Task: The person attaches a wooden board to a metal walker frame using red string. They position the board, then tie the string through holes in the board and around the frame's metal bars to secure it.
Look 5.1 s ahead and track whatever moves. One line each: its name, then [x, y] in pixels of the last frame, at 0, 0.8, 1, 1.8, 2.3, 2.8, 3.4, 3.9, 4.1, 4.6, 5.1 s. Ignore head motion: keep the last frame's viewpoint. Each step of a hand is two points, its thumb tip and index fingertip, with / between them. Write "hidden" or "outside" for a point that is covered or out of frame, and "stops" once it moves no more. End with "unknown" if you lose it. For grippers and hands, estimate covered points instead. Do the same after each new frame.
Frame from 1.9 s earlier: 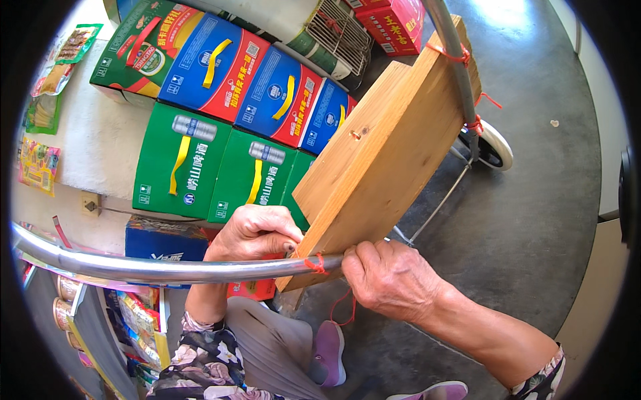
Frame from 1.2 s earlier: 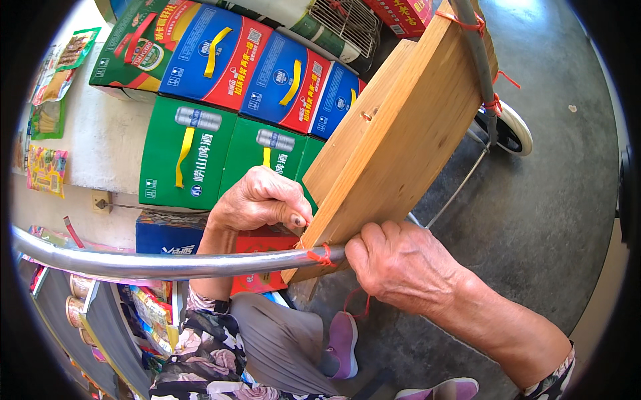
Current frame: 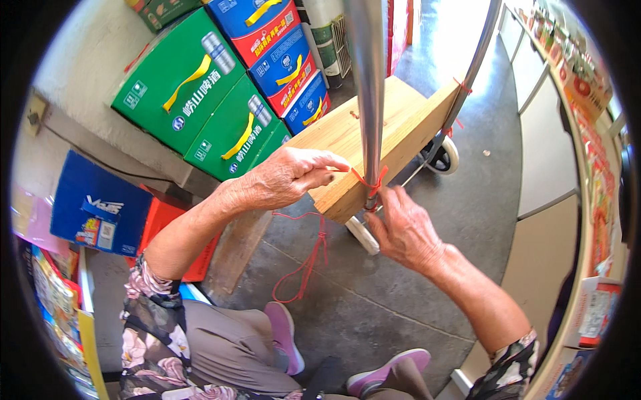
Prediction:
wheeled metal walker frame with wooden boards: [396, 150] [408, 149] [408, 149] [373, 172] [376, 166] [374, 171] [376, 172] [374, 175] [375, 174] [372, 173] [371, 170]
long red string: [312, 255] [296, 253] [309, 262] [319, 268] [323, 272] [333, 273] [345, 274] [351, 273] stops
left hand: [331, 176]/[342, 171] [346, 172]/[352, 170] [347, 173]/[358, 174] [284, 212]/[294, 205] [272, 213]/[284, 206] [285, 233]/[292, 205] [279, 222]/[289, 212] [280, 222]/[289, 212] [282, 220]/[293, 213] [274, 219]/[284, 213] [274, 215]/[285, 212]
right hand: [372, 216]/[381, 195] [372, 209]/[378, 191] [373, 209]/[380, 196] [320, 238]/[335, 240] [318, 242]/[335, 241] [286, 259]/[324, 226] [280, 238]/[324, 230] [281, 248]/[328, 231] [283, 249]/[330, 232] [279, 252]/[322, 232] [282, 250]/[318, 234]

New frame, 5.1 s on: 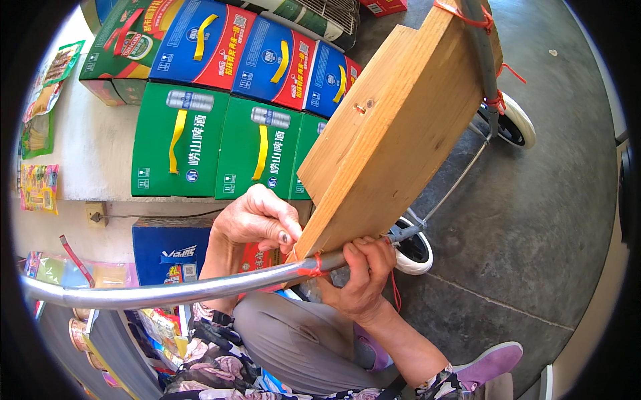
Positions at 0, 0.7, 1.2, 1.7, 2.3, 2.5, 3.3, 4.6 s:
wheeled metal walker frame with wooden boards: [401, 140] [402, 145] [404, 148] [414, 152] stops
long red string: [395, 292] [390, 294] [288, 215] [322, 254] [293, 283] [285, 287] [418, 337] [412, 323]
left hand: [285, 243]/[297, 235] [289, 222]/[301, 223] [264, 203]/[277, 199] [279, 272]/[285, 269] [260, 220]/[264, 219] [236, 215]/[238, 212] [330, 294]/[342, 291] [327, 299]/[277, 228]
right hand: [324, 264]/[344, 248] [327, 262]/[350, 243] [330, 262]/[353, 242] [337, 289]/[347, 269] [277, 285]/[271, 288] [301, 282]/[298, 290] [488, 331]/[491, 329] [419, 298]/[404, 300]

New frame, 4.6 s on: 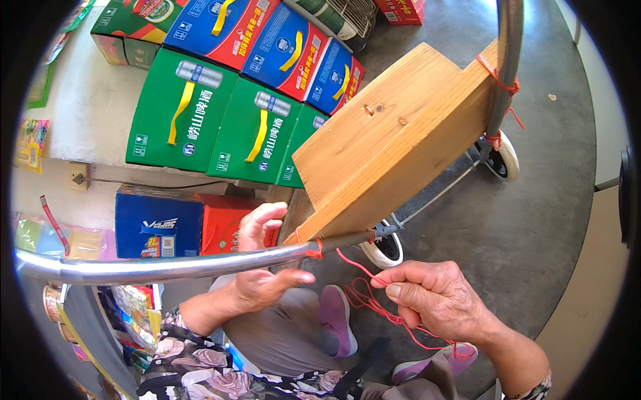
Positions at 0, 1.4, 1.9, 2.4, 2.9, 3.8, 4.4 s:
wheeled metal walker frame with wooden boards: [403, 160] [403, 145] [410, 147] [422, 146] [414, 121] [453, 110] [463, 93]
long red string: [386, 310] [380, 273] [333, 264] [340, 303] [353, 337] [391, 312] [390, 326]
left hand: [310, 282]/[272, 211] [285, 221]/[277, 196] [307, 242]/[293, 202] [311, 226]/[317, 211] [318, 198]/[318, 160] [343, 103]/[350, 86] [354, 116]/[358, 92]
right hand: [395, 288]/[380, 290] [395, 266]/[378, 258] [327, 255]/[327, 230] [334, 237]/[339, 242] [349, 167]/[349, 184] [429, 48]/[427, 68] [429, 72]/[431, 95]

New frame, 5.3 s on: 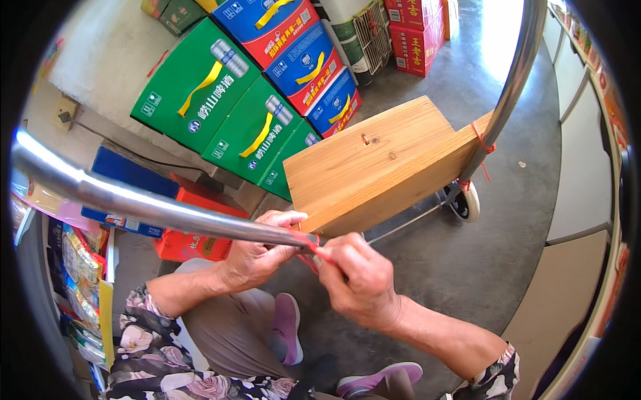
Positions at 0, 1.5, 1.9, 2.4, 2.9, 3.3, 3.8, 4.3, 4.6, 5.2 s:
wheeled metal walker frame with wooden boards: [395, 184] [397, 179] [391, 180] [392, 183] [393, 183] [396, 182] [397, 186] [405, 187] [408, 191] [416, 199]
long red string: [312, 262] [367, 274] [349, 269] [351, 260] [343, 255] [338, 250] [341, 262] [449, 258] [449, 270] [330, 291]
left hand: [299, 248]/[306, 231] [314, 256]/[300, 220] [303, 264]/[294, 221] [303, 266]/[292, 224] [303, 269]/[294, 228] [305, 268]/[295, 231] [306, 271]/[294, 232] [308, 272]/[300, 234] [312, 274]/[303, 238] [320, 269]/[305, 244]
right hand: [324, 264]/[325, 256] [320, 300]/[319, 281] [365, 291]/[358, 305] [361, 270]/[372, 293] [375, 276]/[371, 277] [355, 269]/[356, 270] [355, 264]/[344, 258] [364, 267]/[359, 258] [352, 275]/[356, 263] [348, 287]/[346, 264]

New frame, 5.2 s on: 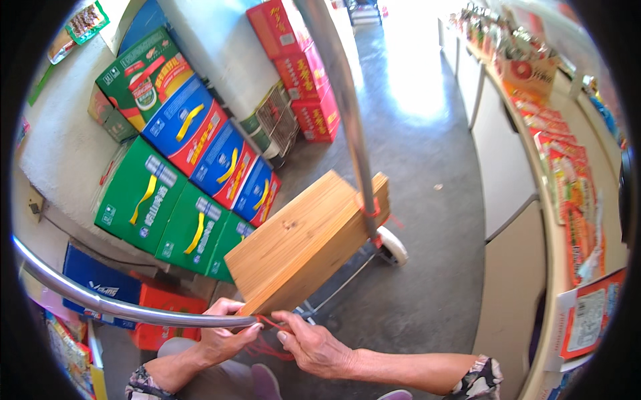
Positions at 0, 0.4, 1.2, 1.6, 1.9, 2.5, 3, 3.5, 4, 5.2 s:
wheeled metal walker frame with wooden boards: [320, 255] [317, 260] [328, 243] [314, 259] [274, 316] [337, 261] [375, 239] [378, 232] [374, 229] [366, 213]
long red string: [270, 340] [287, 343] [382, 346] [385, 338] [393, 334] [393, 313] [432, 300] [451, 307] [480, 267] [467, 268]
left hand: [261, 326]/[245, 310] [264, 326]/[251, 315] [318, 314]/[312, 305] [329, 330]/[314, 285] [319, 347]/[360, 306] [515, 145]/[461, 194] [392, 225]/[404, 208] [397, 265]/[421, 244] [405, 276]/[426, 245] [413, 265]/[422, 248]
right hand: [283, 334]/[276, 317] [291, 340]/[287, 331] [350, 284]/[347, 283] [363, 294]/[354, 295] [364, 292]/[357, 294] [425, 266]/[415, 258] [442, 259]/[437, 250] [465, 252]/[460, 246] [449, 258]/[438, 252] [398, 284]/[401, 284]

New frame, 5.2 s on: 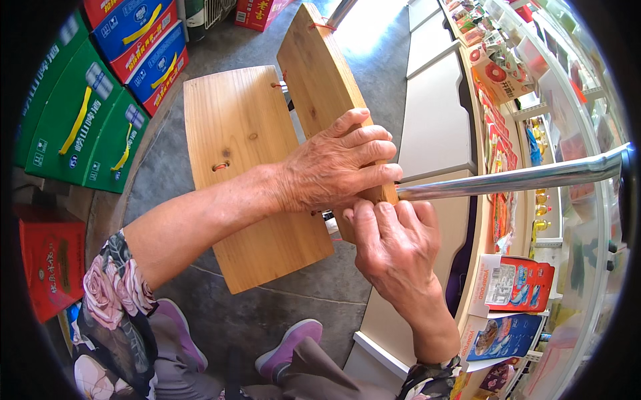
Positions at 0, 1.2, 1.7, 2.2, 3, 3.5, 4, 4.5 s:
wheeled metal walker frame with wooden boards: [330, 115] [325, 126] [324, 126] [315, 130] [308, 131] [280, 126] [280, 125] [279, 111]
long red string: [386, 203] [345, 219] [296, 247] [296, 247] [296, 247] [296, 247] [296, 247] [236, 241]
left hand: [370, 191]/[396, 175] [333, 228]/[361, 194] [313, 220]/[359, 188] [323, 223]/[368, 182] [356, 227]/[361, 211] [259, 212]/[255, 135] [304, 251]/[264, 180] [184, 192]/[206, 138]
right hand: [362, 211]/[368, 211] [279, 271]/[293, 273] [407, 271]/[395, 272] unknown

